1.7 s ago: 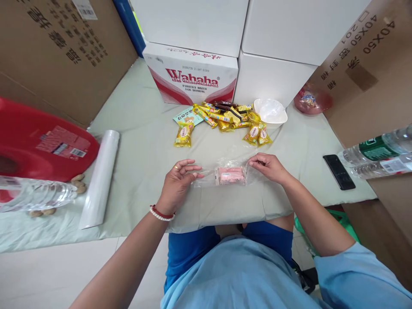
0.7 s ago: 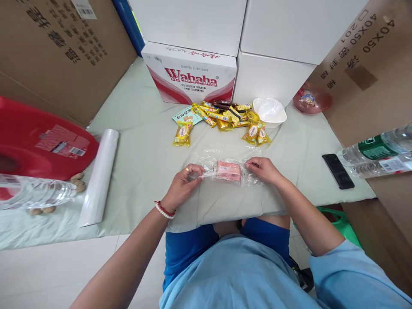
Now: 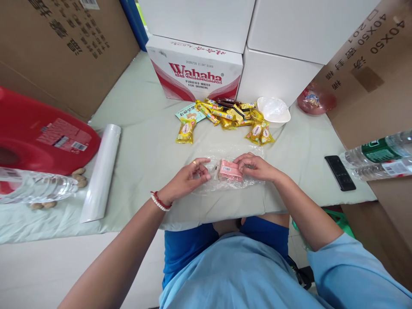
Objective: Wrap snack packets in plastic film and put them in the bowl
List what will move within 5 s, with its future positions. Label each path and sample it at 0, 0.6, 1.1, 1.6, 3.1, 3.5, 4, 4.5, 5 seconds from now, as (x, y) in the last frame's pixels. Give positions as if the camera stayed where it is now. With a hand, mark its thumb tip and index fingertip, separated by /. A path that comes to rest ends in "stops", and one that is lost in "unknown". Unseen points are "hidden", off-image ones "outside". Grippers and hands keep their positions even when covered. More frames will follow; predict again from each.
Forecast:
clear plastic film sheet: (225, 172) (230, 170) (233, 167) (235, 167) (212, 165) (219, 169) (239, 179) (238, 178) (225, 171)
left hand: (211, 178)/(211, 162) (211, 162)/(206, 163) (212, 146)/(209, 144) (236, 175)/(239, 175) (188, 144)/(197, 153) (212, 162)/(211, 161) (234, 181)/(236, 177) (232, 187)/(238, 174) (220, 174)/(215, 169)
right hand: (239, 170)/(239, 173) (240, 171)/(242, 174) (254, 173)/(254, 176) (254, 178)/(253, 182) (231, 182)/(219, 177) (230, 180)/(219, 177) (256, 178)/(250, 176) (247, 179)/(252, 184) (233, 168)/(236, 173)

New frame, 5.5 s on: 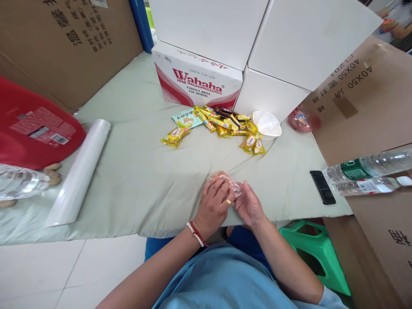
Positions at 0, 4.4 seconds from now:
crumpled bunch of plastic film: (267, 123) (267, 112)
left hand: (226, 197)/(237, 191) (161, 200)/(161, 196)
right hand: (242, 181)/(231, 186) (280, 108)/(286, 108)

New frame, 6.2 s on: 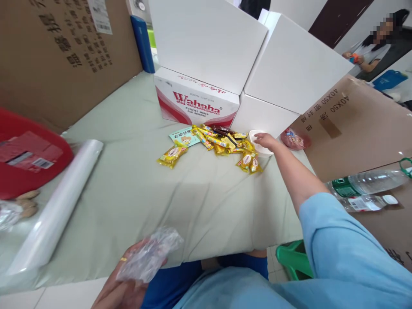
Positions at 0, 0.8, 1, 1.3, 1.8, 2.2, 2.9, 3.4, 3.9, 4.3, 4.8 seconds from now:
clear plastic film sheet: (151, 254) (206, 227) (205, 228) (210, 217) (206, 225) (206, 219) (215, 223) (218, 223) (218, 222) (214, 216) (207, 196)
left hand: (143, 265)/(146, 242) (193, 230)/(184, 229) (187, 226)/(177, 224) (194, 222)/(190, 230) (200, 218)/(201, 226) (212, 230)/(209, 227) (203, 214)/(197, 217) (216, 220)/(207, 208) (205, 207)/(205, 208) (183, 196)/(186, 205) (180, 195)/(182, 205)
right hand: (257, 141)/(256, 137) (219, 218)/(221, 218) (222, 218)/(224, 219) (229, 224)/(225, 225) (224, 244)/(214, 246) (214, 229)/(213, 220) (230, 212)/(230, 213) (231, 217)/(230, 217) (224, 246)/(226, 210) (242, 210)/(240, 212) (234, 201)/(242, 179)

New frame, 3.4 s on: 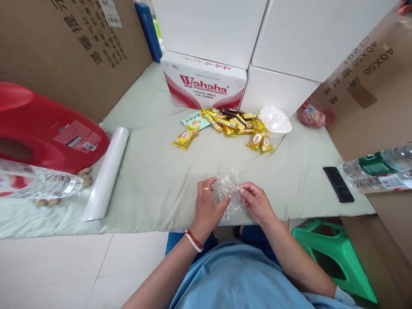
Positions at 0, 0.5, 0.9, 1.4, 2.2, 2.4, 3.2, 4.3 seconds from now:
clear plastic film sheet: (228, 193) (228, 193) (224, 188) (217, 171) (223, 167) (225, 170) (228, 177) (223, 181)
left hand: (226, 190)/(218, 180) (215, 179)/(216, 180) (195, 169)/(198, 178) (192, 169)/(196, 179) (191, 177)/(200, 169) (201, 176)/(207, 174) (206, 189)/(196, 172) (206, 170)/(199, 156)
right hand: (239, 187)/(239, 188) (233, 211)/(235, 183) (250, 182)/(250, 185) (243, 175)/(251, 156) (248, 165)/(251, 169) (247, 158)/(252, 161) (257, 165)/(257, 157) (226, 198)/(224, 183)

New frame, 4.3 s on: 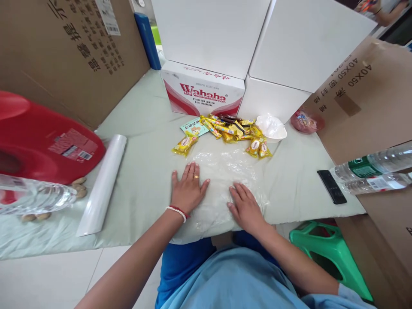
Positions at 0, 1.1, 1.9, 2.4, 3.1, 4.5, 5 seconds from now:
yellow snack packet with black stripe: (239, 128) (232, 161) (218, 190) (218, 190) (218, 190) (216, 194) (225, 179)
yellow snack packet with black stripe: (247, 123) (247, 123) (247, 123) (244, 122) (245, 158) (214, 190) (225, 175)
right hand: (228, 206)/(225, 191) (236, 165)/(228, 156) (228, 133)/(225, 130) (251, 126)/(246, 120) (245, 150)/(249, 159) (221, 196)/(205, 186) (223, 186)/(217, 169)

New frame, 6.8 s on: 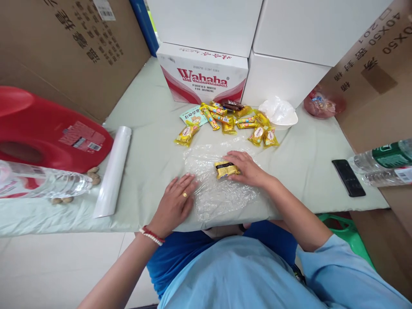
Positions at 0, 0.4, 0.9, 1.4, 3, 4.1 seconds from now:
clear plastic film sheet: (222, 182) (224, 179) (225, 168) (219, 163) (206, 173) (236, 174)
left hand: (192, 197)/(201, 185) (200, 221)/(204, 219) (194, 186)/(194, 187) (172, 156)/(170, 151) (187, 148)/(189, 155) (228, 177)/(233, 168)
right hand: (230, 176)/(224, 159) (264, 198)/(260, 195) (263, 168)/(262, 170) (253, 155)/(251, 156) (229, 172)/(219, 174) (246, 171)/(245, 170)

